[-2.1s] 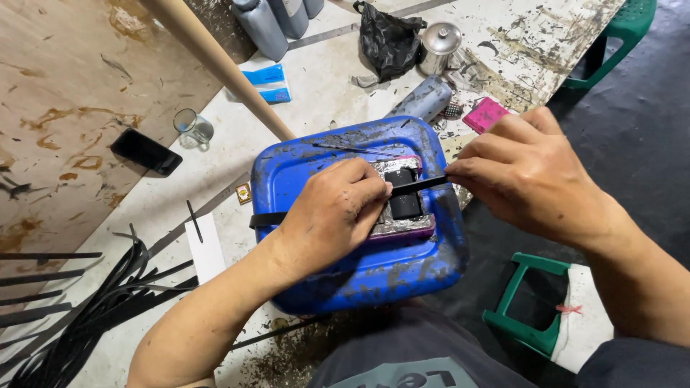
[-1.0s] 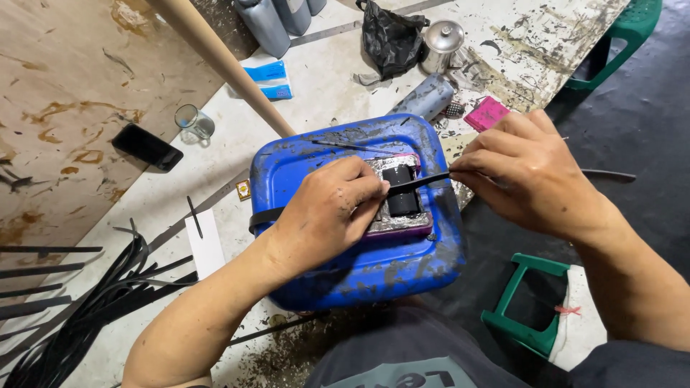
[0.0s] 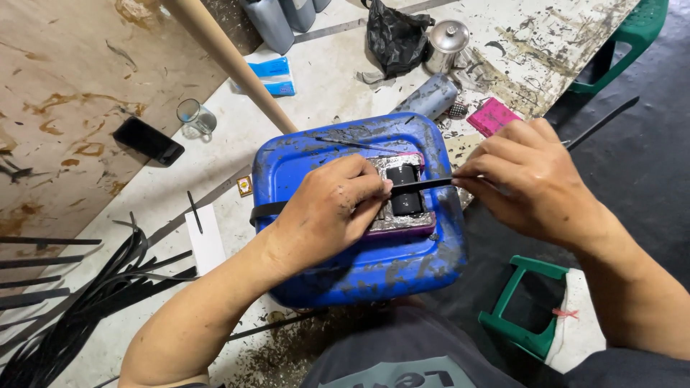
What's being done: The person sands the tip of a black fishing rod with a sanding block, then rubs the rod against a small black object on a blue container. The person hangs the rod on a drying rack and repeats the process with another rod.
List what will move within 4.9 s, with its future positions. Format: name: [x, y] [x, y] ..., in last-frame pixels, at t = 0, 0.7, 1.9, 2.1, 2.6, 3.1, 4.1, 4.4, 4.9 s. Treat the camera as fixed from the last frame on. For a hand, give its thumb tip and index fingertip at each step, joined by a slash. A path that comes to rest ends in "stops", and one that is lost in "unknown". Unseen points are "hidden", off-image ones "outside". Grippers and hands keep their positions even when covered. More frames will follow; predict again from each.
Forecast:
long flat black strip: [420, 185] [422, 187] [425, 185] [409, 190] [421, 188] [425, 189] [426, 187] [427, 184] [465, 206]
left hand: [387, 190]/[379, 196] [389, 191]/[385, 195] [389, 192]/[384, 195] [395, 188]/[381, 198] [392, 192]/[383, 198] [392, 193]/[382, 198] [391, 192]/[385, 195] [390, 190]/[385, 193] [407, 211]/[403, 215]
right hand: [452, 180]/[465, 176] [452, 181]/[459, 178] [460, 183]/[469, 181] [423, 191]/[427, 183] [447, 189]/[453, 183] [457, 189]/[465, 185] [464, 184]/[472, 183] [464, 184]/[473, 182] [521, 209]/[531, 199]

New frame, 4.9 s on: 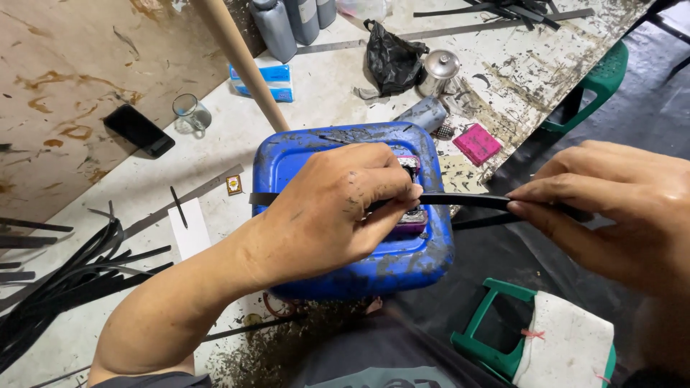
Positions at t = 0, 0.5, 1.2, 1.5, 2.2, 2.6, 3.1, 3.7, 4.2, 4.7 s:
long flat black strip: [461, 199] [429, 195] [402, 194] [394, 192] [391, 192] [400, 191] [406, 193] [403, 195] [407, 195] [410, 195]
left hand: [410, 200]/[407, 203] [390, 196]/[390, 197] [376, 194]/[376, 194] [377, 194]/[375, 194] [367, 197]/[365, 200] [385, 199]/[383, 198] stops
right hand: [508, 207]/[517, 198] [466, 206]/[472, 201] [425, 199]/[422, 192] [409, 194]/[414, 191] [405, 192]/[414, 192] [411, 191]/[411, 188] [423, 192]/[424, 188] [411, 194]/[414, 190] [424, 193]/[426, 188] [428, 195]/[434, 190]

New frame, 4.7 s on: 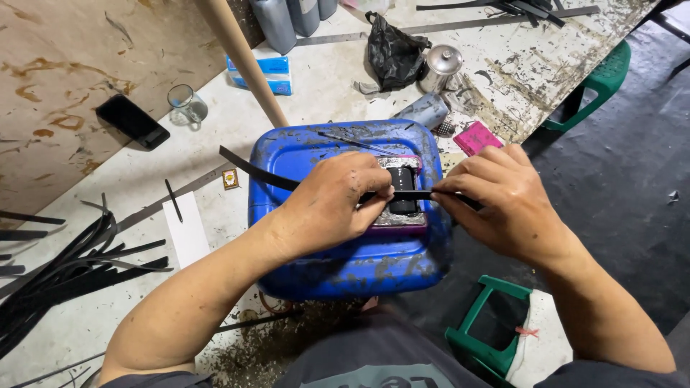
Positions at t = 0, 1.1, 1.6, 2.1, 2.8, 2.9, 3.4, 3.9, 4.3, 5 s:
long flat black strip: [413, 195] [411, 196] [414, 194] [417, 195] [408, 194] [406, 194] [407, 194] [408, 193] [417, 192] [428, 191]
left hand: [386, 196]/[383, 200] [391, 195]/[385, 200] [389, 195]/[382, 200] [392, 196]/[384, 199] [394, 195]/[387, 198] [395, 194]/[383, 198] [397, 191]/[379, 198] [395, 191]/[380, 198] [393, 191]/[378, 197] [394, 196]/[406, 192]
right hand: [431, 195]/[438, 190] [426, 195]/[434, 192] [435, 193]/[442, 194] [440, 192]/[448, 195] [414, 195]/[423, 191] [415, 194]/[423, 190] [413, 195]/[422, 190] [417, 194]/[425, 190] [434, 192]/[444, 188] [442, 191]/[459, 194]

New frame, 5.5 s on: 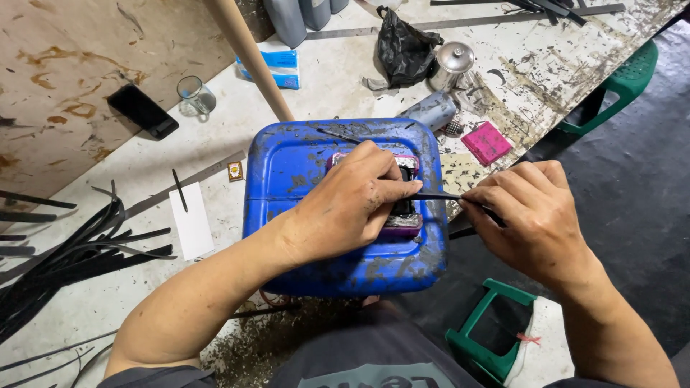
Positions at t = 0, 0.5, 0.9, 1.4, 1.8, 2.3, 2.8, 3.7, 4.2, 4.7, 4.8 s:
long flat black strip: [440, 196] [456, 198] [477, 224] [423, 364] outside outside outside outside outside outside outside
left hand: [396, 196]/[423, 188] [422, 192]/[443, 173] [437, 218]/[461, 180] [399, 383]/outside outside outside outside outside outside outside outside
right hand: [459, 196]/[474, 201] [485, 200]/[494, 202] [506, 233]/[517, 239] [444, 374]/[449, 376] outside outside outside outside outside outside outside

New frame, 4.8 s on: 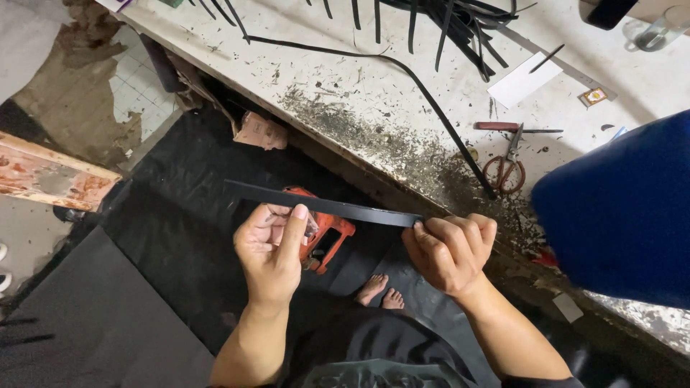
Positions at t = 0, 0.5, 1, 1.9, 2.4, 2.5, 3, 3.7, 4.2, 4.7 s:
long flat black strip: [372, 214] [373, 218] [377, 211] [384, 215] [375, 225] [372, 226] [384, 248] [415, 248] [398, 242] [310, 164]
left hand: [303, 208]/[308, 213] [306, 213]/[312, 211] [322, 213]/[327, 212] [351, 212]/[362, 213] [338, 220]/[350, 230] [337, 222]/[350, 232] [362, 260]/[378, 255] [425, 289]/[429, 282] [397, 258]/[400, 260] [268, 153]/[267, 162]
right hand: [410, 226]/[413, 231] [408, 230]/[414, 233] [421, 219]/[422, 227] [408, 218]/[417, 225] [406, 219]/[413, 233] [406, 219]/[413, 234] [402, 218]/[411, 231] [395, 212]/[410, 236] [379, 217]/[389, 231] [339, 186]/[350, 194]

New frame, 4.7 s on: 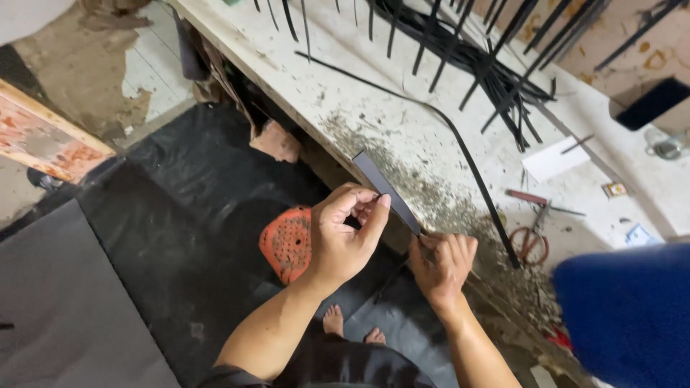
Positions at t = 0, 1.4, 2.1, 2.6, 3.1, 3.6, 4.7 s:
long flat black strip: [403, 212] [347, 79] [310, 25] outside hidden hidden hidden
left hand: [384, 199]/[379, 206] [310, 23]/[310, 29] outside outside unknown
right hand: [413, 235]/[424, 246] [364, 119]/[374, 127] [327, 78]/[336, 83] outside unknown

